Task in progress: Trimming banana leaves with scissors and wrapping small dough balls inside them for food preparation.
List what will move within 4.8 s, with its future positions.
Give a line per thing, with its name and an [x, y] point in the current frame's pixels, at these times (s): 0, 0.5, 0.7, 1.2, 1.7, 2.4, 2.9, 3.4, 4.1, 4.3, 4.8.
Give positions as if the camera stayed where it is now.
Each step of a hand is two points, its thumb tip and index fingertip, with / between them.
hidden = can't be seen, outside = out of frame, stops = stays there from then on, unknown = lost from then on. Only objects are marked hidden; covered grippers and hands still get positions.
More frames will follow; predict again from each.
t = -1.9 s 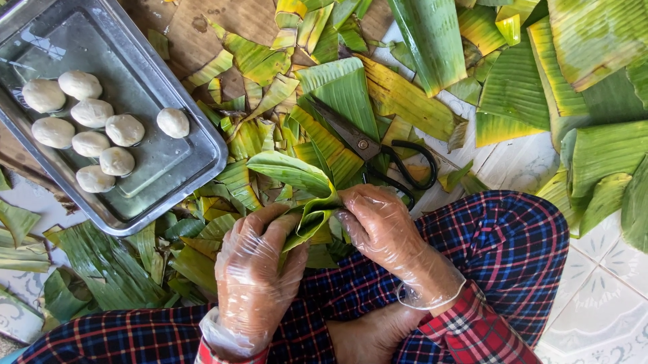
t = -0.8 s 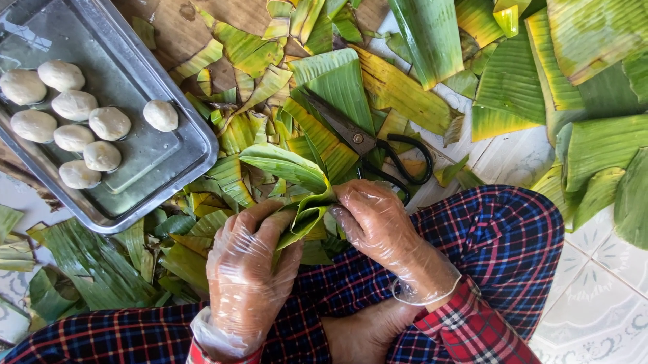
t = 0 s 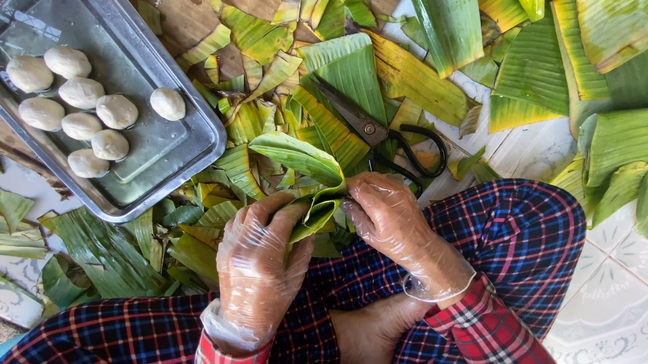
folded banana leaf wrapper: [307, 182] [308, 182] [310, 181] [313, 178] [314, 178] [299, 189] [302, 198] [339, 215] [325, 219] [332, 221] [325, 223]
left hand: [306, 240]/[304, 204] [308, 239]/[305, 205] [309, 238]/[306, 205] [314, 237]/[307, 207] [312, 238]/[306, 206] [306, 228]/[301, 207] [299, 226]/[274, 192] [323, 244]/[315, 235] [351, 262]/[345, 233] [355, 256]/[342, 240] [338, 258]/[332, 221]
right hand: [346, 205]/[347, 194] [347, 210]/[349, 197] [345, 211]/[347, 197] [346, 213]/[347, 198] [347, 214]/[346, 199] [343, 214]/[337, 194] [341, 218]/[344, 203] [356, 201]/[358, 173] [356, 193]/[348, 177] stops

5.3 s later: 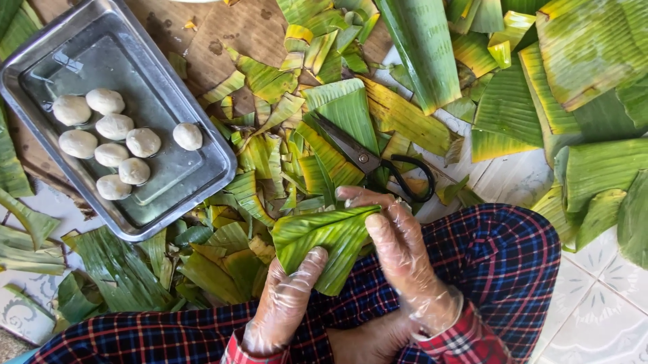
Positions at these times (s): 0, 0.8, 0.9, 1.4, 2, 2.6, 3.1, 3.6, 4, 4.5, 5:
folded banana leaf wrapper: [322, 243] [345, 245] [349, 244] [353, 263] [355, 266] [350, 263] stops
white dough ball: [187, 135] [187, 135] [187, 135] [180, 156] [144, 193] [144, 193] [144, 193] [156, 166] [168, 160] [166, 146] [169, 147]
left hand: [320, 256]/[328, 239] [356, 304]/[357, 263] [345, 322]/[348, 283] [189, 164]/[174, 123] [141, 223]/[146, 178] [114, 218]/[109, 195] [133, 190]/[135, 164] [145, 171]/[134, 171] [163, 187]/[152, 168] [143, 151]/[147, 138] [155, 144]/[151, 142]
right hand: [367, 218]/[353, 209] [359, 223]/[352, 204] [363, 226]/[354, 207] [362, 217]/[342, 197] [361, 214]/[340, 191] [358, 213]/[339, 192] [358, 216]/[339, 194] [357, 219]/[336, 196] [359, 220]/[336, 197] [356, 218]/[333, 198] [356, 215]/[335, 193]

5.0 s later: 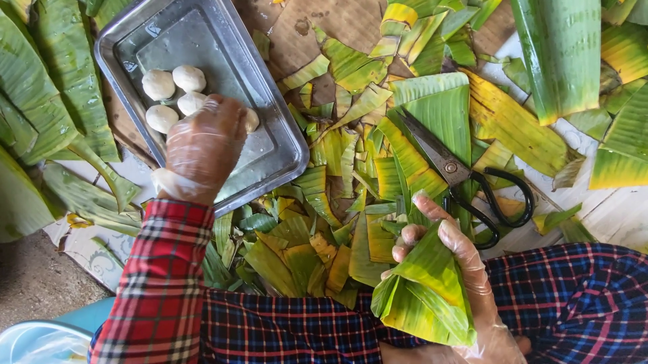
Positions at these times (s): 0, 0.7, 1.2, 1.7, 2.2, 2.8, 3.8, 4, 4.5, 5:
folded banana leaf wrapper: [423, 291] [419, 293] [418, 292] [418, 288] [416, 288] [414, 289] [416, 289] [416, 292] [430, 282] [425, 278]
white dough ball: [248, 120] [244, 125] [244, 125] [247, 121] [248, 121] [239, 133] stops
left hand: [235, 115]/[232, 113] [133, 138]/[139, 128] [53, 177]/[35, 132] [235, 122]/[238, 112] [241, 123]/[240, 117] [213, 138]/[219, 140] [56, 148]/[52, 140] [89, 193]/[27, 142] [116, 162]/[109, 126] [407, 317]/[422, 283]
right hand: [445, 233]/[420, 198] [438, 234]/[411, 203] [435, 233]/[410, 202] [436, 229]/[412, 199] [433, 228]/[409, 197] [433, 230]/[411, 201] [434, 228]/[412, 200] [435, 230]/[407, 204] [450, 223]/[423, 198] [444, 221]/[420, 196]

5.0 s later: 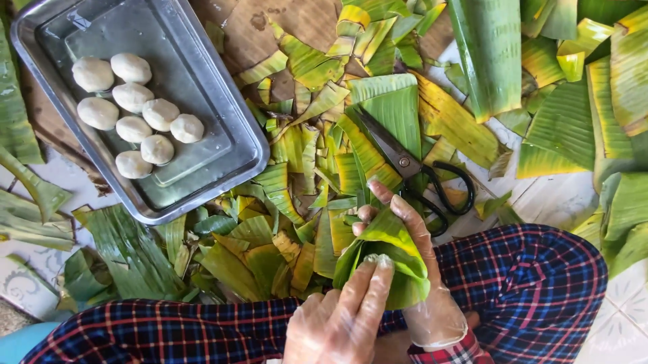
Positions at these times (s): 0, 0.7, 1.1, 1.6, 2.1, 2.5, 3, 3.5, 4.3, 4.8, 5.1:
folded banana leaf wrapper: [383, 259] [365, 257] [378, 260] [378, 262] [371, 260] [369, 256] [368, 255] [379, 252] [388, 259] [365, 264] [369, 260]
white dough ball: [186, 128] [186, 128] [192, 133] [214, 165] [200, 162] [205, 164] [205, 164] [201, 170] [212, 165] [212, 165] [201, 163]
left hand: [370, 296]/[382, 263] [360, 308]/[373, 275] [165, 154]/[182, 111] [212, 177]/[195, 143] [204, 163]/[190, 134] [170, 159]/[166, 142] [165, 159]/[146, 131] [210, 178]/[206, 157] [324, 251]/[313, 166] [186, 175]/[195, 154] [205, 161]/[209, 143]
right hand: [396, 207]/[374, 186] [382, 226]/[371, 201] [393, 214]/[375, 193] [393, 210]/[372, 187] [389, 212]/[372, 195] [384, 201]/[358, 182] [383, 201]/[358, 182] [397, 211]/[385, 193] [399, 198]/[365, 177] [379, 211]/[353, 190] [386, 203]/[362, 186]

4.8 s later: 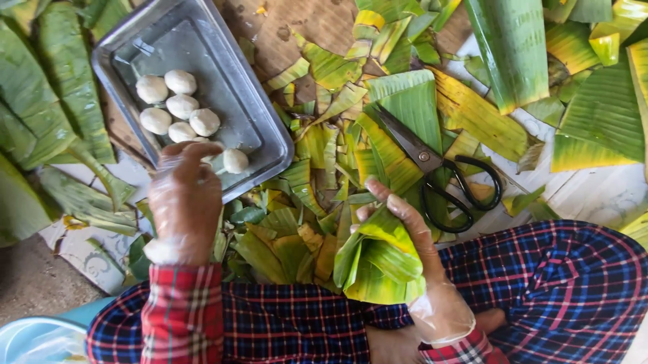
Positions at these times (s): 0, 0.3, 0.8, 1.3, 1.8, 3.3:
folded banana leaf wrapper: [379, 259] [387, 257] [387, 254] [387, 255] [386, 254] [400, 249]
white dough ball: [235, 161] [229, 160] [225, 153] [235, 155] [216, 138] [214, 136]
left hand: [213, 169]/[220, 150] [232, 159]/[237, 142] [219, 168]/[223, 133] [228, 170]/[220, 163] [197, 133]/[196, 129] [294, 220]/[289, 202]
right hand: [393, 204]/[369, 185] [405, 199]/[382, 182] [403, 198]/[380, 181] [402, 198]/[377, 179] [404, 198]/[381, 180] [417, 195]/[389, 174]

